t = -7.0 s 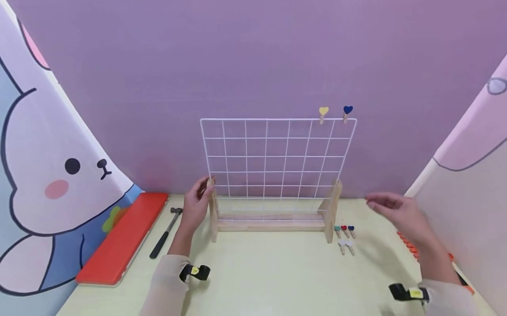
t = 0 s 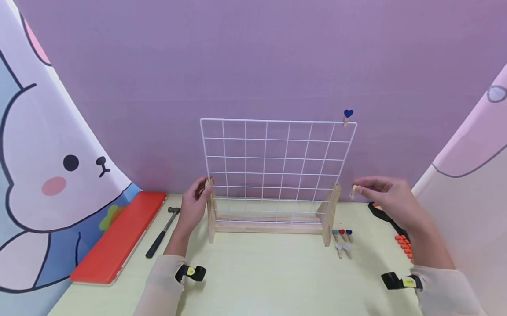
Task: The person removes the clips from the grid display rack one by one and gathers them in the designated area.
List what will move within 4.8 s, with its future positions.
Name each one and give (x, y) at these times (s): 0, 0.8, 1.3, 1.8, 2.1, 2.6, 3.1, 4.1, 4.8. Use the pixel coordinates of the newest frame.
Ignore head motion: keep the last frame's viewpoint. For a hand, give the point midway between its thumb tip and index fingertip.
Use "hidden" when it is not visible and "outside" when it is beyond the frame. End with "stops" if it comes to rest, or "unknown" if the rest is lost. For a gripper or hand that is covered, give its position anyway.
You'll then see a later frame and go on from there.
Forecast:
yellow heart clip: (353, 190) (356, 225) (355, 241) (356, 249) stops
right hand: (354, 188) (356, 222) (354, 237) (355, 245) (354, 247) (353, 246) (353, 247) (371, 209) (373, 154)

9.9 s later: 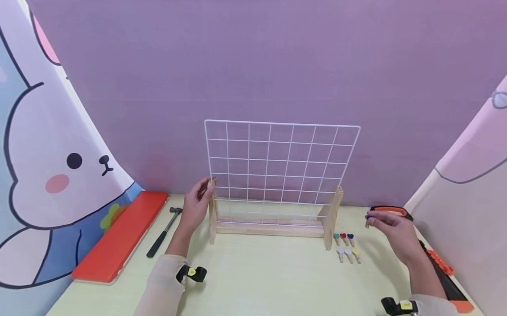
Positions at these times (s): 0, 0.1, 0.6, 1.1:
dark blue heart clip: (368, 220) (367, 224) (363, 236) (362, 238)
right hand: (367, 217) (366, 221) (361, 232) (360, 237)

